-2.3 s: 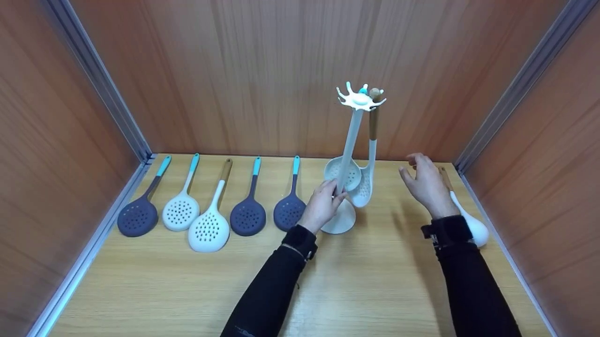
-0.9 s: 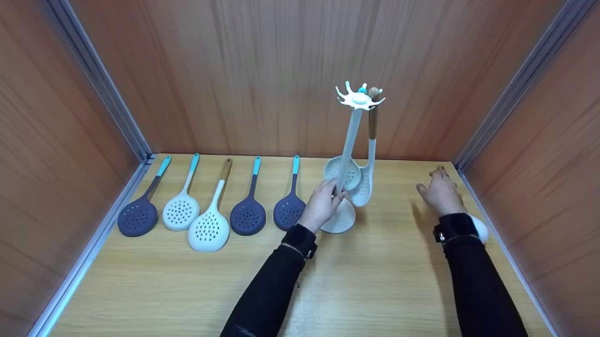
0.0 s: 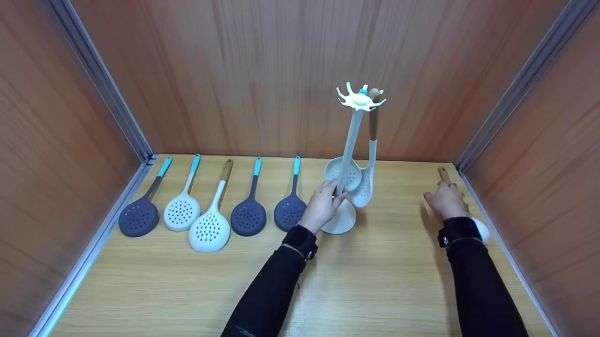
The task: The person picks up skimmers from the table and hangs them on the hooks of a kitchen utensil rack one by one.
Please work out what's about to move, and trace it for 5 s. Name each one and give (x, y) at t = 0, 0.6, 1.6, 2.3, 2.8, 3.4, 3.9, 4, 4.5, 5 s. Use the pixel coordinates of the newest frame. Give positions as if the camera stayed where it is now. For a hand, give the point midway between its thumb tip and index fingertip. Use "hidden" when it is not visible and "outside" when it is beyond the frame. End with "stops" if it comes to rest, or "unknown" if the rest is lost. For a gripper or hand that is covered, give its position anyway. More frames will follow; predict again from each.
white skimmer with wooden handle: (465, 212) (465, 212) (462, 208) (461, 208) (458, 208) (450, 206) (444, 207) (443, 207) (437, 209) (433, 210)
right hand: (429, 189) (433, 193) (436, 197) (436, 199) (436, 198) (432, 197) (428, 205) (427, 206) (427, 208) (424, 211)

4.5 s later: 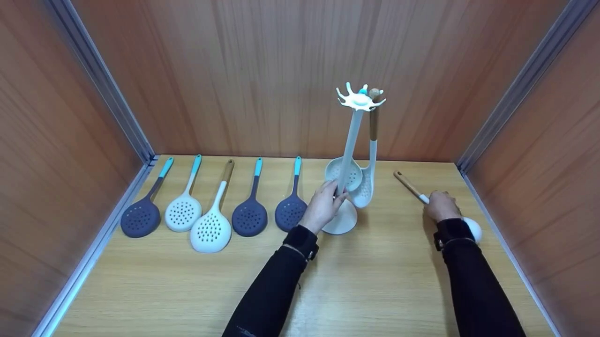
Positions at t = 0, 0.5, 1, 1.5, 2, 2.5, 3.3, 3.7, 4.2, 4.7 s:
white skimmer with wooden handle: (439, 209) (435, 210) (434, 209) (433, 205) (430, 202) (426, 196) (421, 187) (419, 183) (416, 180) (416, 176)
right hand: (429, 208) (425, 211) (423, 211) (420, 203) (421, 200) (418, 193) (413, 181) (412, 178) (410, 174) (410, 170)

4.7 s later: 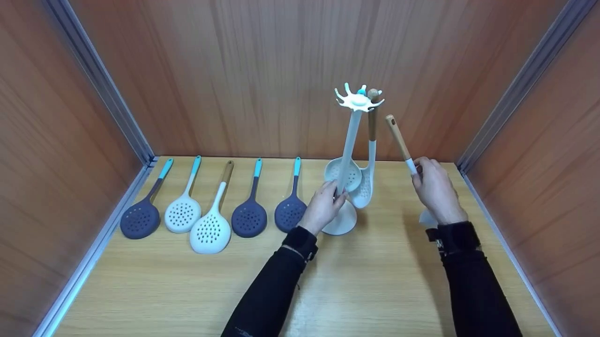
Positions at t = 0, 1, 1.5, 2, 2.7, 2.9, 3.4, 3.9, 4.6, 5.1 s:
white skimmer with wooden handle: (415, 176) (415, 167) (414, 163) (414, 159) (411, 158) (409, 160) (404, 161) (403, 163) (400, 165) (397, 166)
right hand: (410, 170) (410, 162) (409, 158) (409, 156) (406, 155) (405, 156) (400, 158) (399, 160) (395, 162) (392, 163)

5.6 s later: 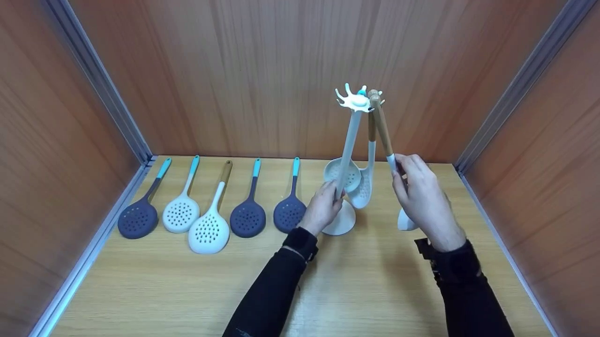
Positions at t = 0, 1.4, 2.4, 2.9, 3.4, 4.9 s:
white skimmer with wooden handle: (394, 168) (384, 168) (376, 165) (375, 165) (386, 159) (386, 159)
white utensil rack with hooks: (347, 157) (347, 158) (347, 158) (347, 157) (346, 157) (359, 155)
left hand: (338, 196) (338, 196) (338, 196) (338, 196) (338, 197) (349, 191)
right hand: (390, 166) (380, 167) (372, 165) (371, 166) (377, 164) (367, 173)

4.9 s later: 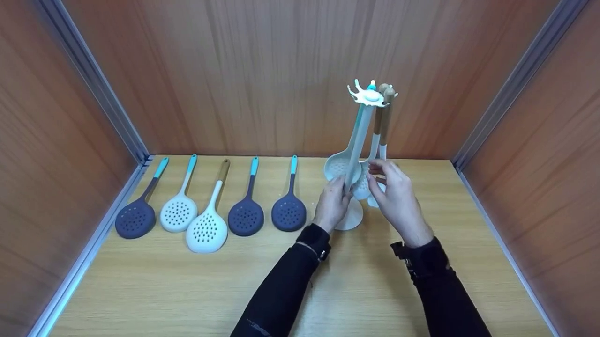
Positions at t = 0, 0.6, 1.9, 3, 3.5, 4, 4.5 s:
left hand: (347, 188) (346, 188) (329, 197) (302, 182) (294, 177) (289, 184) (285, 185)
right hand: (364, 170) (354, 173) (345, 170) stops

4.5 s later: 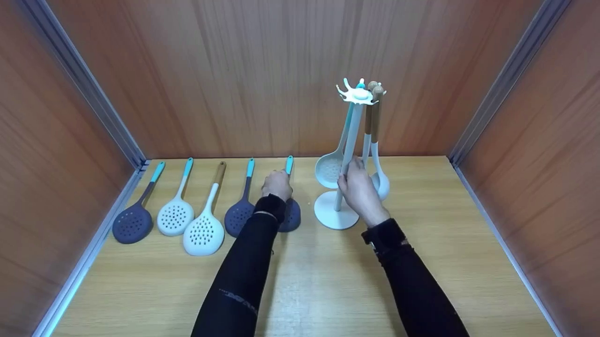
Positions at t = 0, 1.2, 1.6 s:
dark skimmer with turquoise handle: (287, 192) (283, 177) (283, 173)
left hand: (282, 185) (282, 171) (282, 166)

